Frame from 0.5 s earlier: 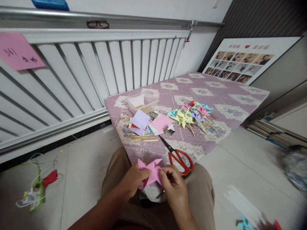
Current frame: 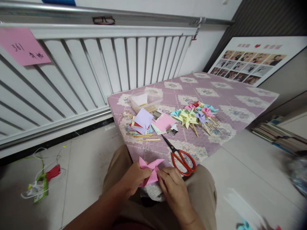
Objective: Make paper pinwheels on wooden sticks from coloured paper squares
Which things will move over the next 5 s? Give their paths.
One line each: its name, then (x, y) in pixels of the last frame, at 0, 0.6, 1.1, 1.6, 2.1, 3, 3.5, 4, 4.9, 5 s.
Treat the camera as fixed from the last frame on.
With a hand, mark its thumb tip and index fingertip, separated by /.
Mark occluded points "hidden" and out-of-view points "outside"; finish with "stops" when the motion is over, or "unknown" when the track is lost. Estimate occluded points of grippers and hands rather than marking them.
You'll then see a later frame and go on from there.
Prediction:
pink paper pinwheel: (152, 171) (151, 171) (151, 171) (150, 170) (150, 170) (147, 178) (146, 179) (151, 163) (158, 143) (157, 144)
left hand: (153, 172)/(152, 172) (151, 173)/(148, 173) (151, 172)/(148, 173) (153, 171)/(152, 173) (150, 170)/(149, 174) (147, 179)/(147, 184) unknown
right hand: (161, 174)/(154, 172) (159, 177)/(152, 171) (159, 176)/(152, 171) (158, 177)/(152, 171) (162, 174)/(158, 168) (148, 181)/(153, 186) (147, 184)/(150, 184) (159, 167)/(160, 171) (176, 132)/(177, 132) (176, 133)/(177, 132)

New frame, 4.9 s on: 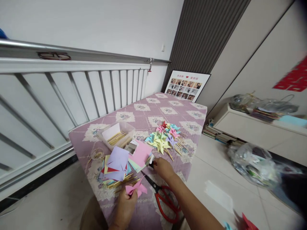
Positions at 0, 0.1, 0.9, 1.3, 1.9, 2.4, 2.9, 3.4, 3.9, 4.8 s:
pink paper pinwheel: (137, 188) (136, 189) (137, 189) (137, 189) (133, 186) (125, 189) (126, 187) (129, 192) (136, 211) (137, 219)
left hand: (135, 189)/(138, 190) (135, 189)/(139, 188) (135, 190)/(138, 190) (135, 189)/(138, 188) (133, 188)/(134, 190) (125, 189)/(127, 189) (126, 188)/(128, 189) (129, 193)/(129, 196) (139, 213)/(137, 218) (142, 222)/(140, 228)
right hand: (152, 164)/(153, 162) (152, 165)/(153, 162) (149, 166)/(151, 162) (150, 164)/(151, 162) (153, 179)/(152, 185) (151, 197)/(149, 200) (146, 201)/(142, 202) (147, 204)/(144, 208) (146, 219)/(143, 226) (144, 227)/outside

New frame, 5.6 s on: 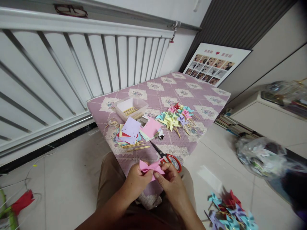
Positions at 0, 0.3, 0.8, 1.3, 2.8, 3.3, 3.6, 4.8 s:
pink paper pinwheel: (152, 169) (152, 169) (152, 170) (152, 171) (141, 168) (137, 169) (137, 168) hidden
left hand: (151, 171)/(150, 174) (150, 171)/(149, 173) (149, 172)/(148, 173) (147, 173)/(147, 174) (141, 168)/(139, 169) (137, 169)/(136, 169) (136, 170)/(134, 169) unknown
right hand: (155, 172)/(161, 171) (154, 173)/(153, 170) (154, 173)/(155, 177) (154, 172)/(154, 177) (151, 163)/(148, 168) (143, 149)/(142, 151) (136, 148)/(136, 150) (145, 165)/(147, 169)

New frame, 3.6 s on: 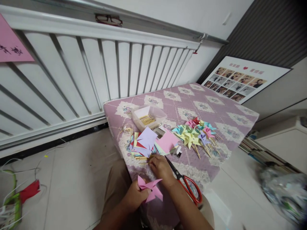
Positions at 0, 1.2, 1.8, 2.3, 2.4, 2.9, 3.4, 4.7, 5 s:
pink paper pinwheel: (151, 189) hidden (160, 201) (145, 182) (147, 183) (153, 187) (176, 212) (176, 224) (176, 224)
wooden stick: hidden (169, 193) (172, 208) (178, 198) (182, 199) (203, 216) (189, 212) (180, 223) (180, 223)
right hand: (150, 163)/(149, 166) (167, 193)/(169, 199) (170, 206)/(174, 216) (186, 203)/(185, 207) (188, 202)/(187, 207) (207, 205)/(204, 211) (193, 213)/(186, 220) (177, 227)/outside outside

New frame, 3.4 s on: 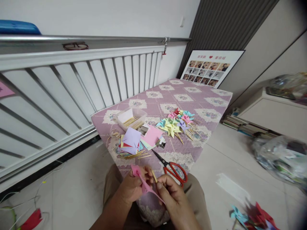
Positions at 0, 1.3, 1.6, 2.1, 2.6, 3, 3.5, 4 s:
pink paper pinwheel: (143, 183) (141, 191) (140, 191) (141, 190) (141, 188) (140, 187) (141, 186) (146, 177)
wooden stick: (157, 182) (143, 190) (142, 189) (144, 189) (142, 187) (143, 186) (143, 185) hidden
left hand: (141, 179)/(142, 181) (137, 183)/(138, 186) (136, 183)/(137, 187) (136, 183)/(138, 186) (139, 185)/(138, 185) (139, 184)/(139, 184) (138, 183)/(138, 184) (148, 176)/(145, 177)
right hand: (157, 180)/(156, 189) (141, 192)/(148, 199) (142, 196)/(148, 200) (143, 193)/(149, 200) (145, 188)/(148, 197) (143, 191)/(148, 198) (145, 192)/(148, 196) (149, 183)/(151, 190)

